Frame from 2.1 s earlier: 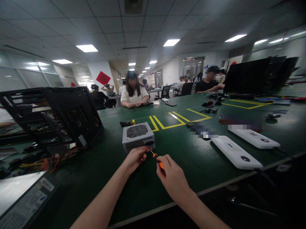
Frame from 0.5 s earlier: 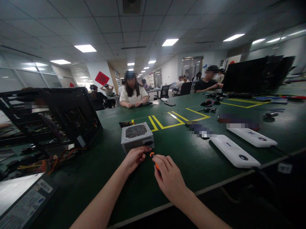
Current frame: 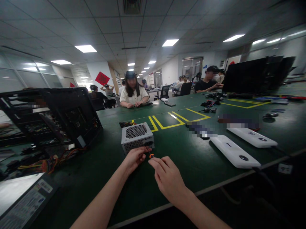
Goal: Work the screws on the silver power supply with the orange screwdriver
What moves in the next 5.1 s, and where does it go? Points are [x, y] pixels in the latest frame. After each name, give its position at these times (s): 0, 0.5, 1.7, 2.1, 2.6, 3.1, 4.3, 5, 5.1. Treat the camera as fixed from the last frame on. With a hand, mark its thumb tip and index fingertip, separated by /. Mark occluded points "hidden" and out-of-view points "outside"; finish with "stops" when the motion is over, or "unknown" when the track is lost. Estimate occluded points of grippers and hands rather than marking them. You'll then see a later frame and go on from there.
orange and black screwdriver: [155, 161] [155, 161] [156, 161] [157, 162] [160, 163] [165, 160] stops
right hand: [156, 168]/[149, 161] [154, 170]/[148, 163] [159, 167]/[152, 160] [157, 165]/[153, 160] [162, 165]/[158, 162] [166, 162]/[162, 160] [168, 159]/[164, 159] [162, 160]/[160, 157] [163, 159]/[163, 156]

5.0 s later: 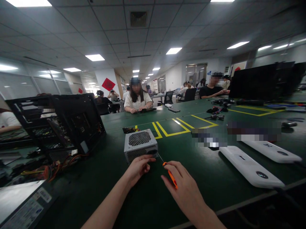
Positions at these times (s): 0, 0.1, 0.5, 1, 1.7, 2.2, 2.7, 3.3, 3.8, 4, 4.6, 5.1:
orange and black screwdriver: [168, 170] [170, 170] [168, 171] [171, 167] [169, 168] [169, 169] [169, 169] [169, 172] [168, 173] [170, 167] [171, 168] [175, 162]
left hand: [151, 159]/[153, 156] [151, 159]/[154, 156] [151, 160]/[154, 156] [150, 159]/[154, 156] [153, 158]/[156, 153] [153, 158]/[156, 152] [153, 158]/[155, 151] [151, 154]/[153, 152] [151, 154]/[154, 152] [151, 154]/[153, 152] [150, 154]/[153, 151] [154, 152]/[154, 141]
right hand: [168, 173]/[165, 169] [168, 172]/[168, 168] [167, 175]/[166, 169] [171, 170]/[168, 165] [171, 173]/[165, 168] [172, 177]/[166, 174] [167, 172]/[165, 166] [165, 176]/[164, 169] [168, 181]/[166, 178] [165, 172]/[164, 166] [171, 181]/[166, 172] [174, 163]/[171, 160]

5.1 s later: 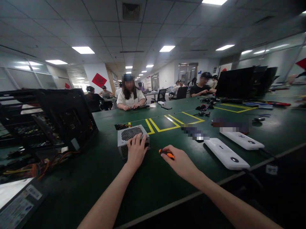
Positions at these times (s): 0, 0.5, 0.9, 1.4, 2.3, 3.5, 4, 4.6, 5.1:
orange and black screwdriver: [164, 153] [163, 157] [163, 158] [160, 160] [161, 160] [159, 162] [163, 160] [161, 161] [163, 155]
right hand: [164, 154]/[161, 152] [165, 159]/[161, 155] [164, 158]/[161, 155] [160, 160]/[157, 158] [161, 164]/[157, 160] [162, 166]/[157, 166] [161, 163]/[164, 162] [162, 170]/[160, 169] [162, 159]/[165, 157]

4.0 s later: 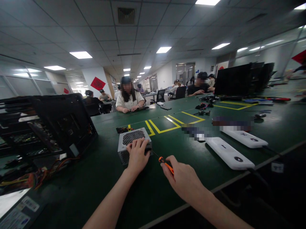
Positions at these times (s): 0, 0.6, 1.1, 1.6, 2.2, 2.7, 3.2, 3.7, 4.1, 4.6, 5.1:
right hand: [163, 166]/[165, 165] [164, 174]/[162, 173] [163, 162]/[167, 160] [163, 178]/[163, 180] [166, 169]/[159, 163] [158, 178]/[159, 168] [167, 162]/[164, 158] [161, 171]/[158, 169] [163, 163]/[162, 159] [163, 167]/[158, 163] [167, 166]/[165, 161]

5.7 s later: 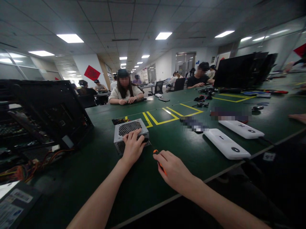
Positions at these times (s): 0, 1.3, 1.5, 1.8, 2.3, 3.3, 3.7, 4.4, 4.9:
orange and black screwdriver: [159, 158] [159, 158] [159, 157] [162, 152] [160, 156] [160, 155] [158, 156] [160, 153] [159, 156]
left hand: [144, 142]/[145, 140] [142, 143]/[143, 141] [142, 143]/[143, 141] [142, 143]/[143, 141] [143, 143]/[143, 141] [148, 146]/[149, 145] [147, 145]/[148, 142] [146, 144]/[147, 137] [145, 141]/[145, 130]
right hand: [160, 163]/[153, 158] [162, 164]/[154, 157] [163, 164]/[154, 156] [162, 159]/[162, 152] [162, 159]/[158, 156] [160, 161]/[159, 155] [161, 164]/[155, 161] [160, 156]/[161, 150] [158, 159]/[155, 155]

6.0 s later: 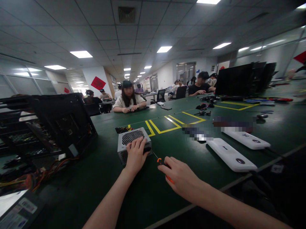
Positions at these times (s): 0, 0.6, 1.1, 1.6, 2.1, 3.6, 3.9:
orange and black screwdriver: [163, 164] [161, 167] [162, 165] [164, 166] [168, 167] [90, 139] [103, 137]
silver power supply with fan grille: [134, 145] [134, 145] [134, 145] [134, 145] [134, 145] [79, 154] [86, 151]
left hand: [147, 151]/[147, 139] [147, 151]/[147, 139] [146, 152]/[147, 139] [146, 151]/[147, 139] [150, 152]/[146, 139] [85, 173]/[83, 166] [91, 169]/[89, 166]
right hand: [167, 173]/[160, 169] [166, 176]/[159, 173] [167, 173]/[160, 170] [171, 176]/[160, 169] [171, 173]/[162, 167] [80, 146]/[87, 137] [94, 139]/[102, 134]

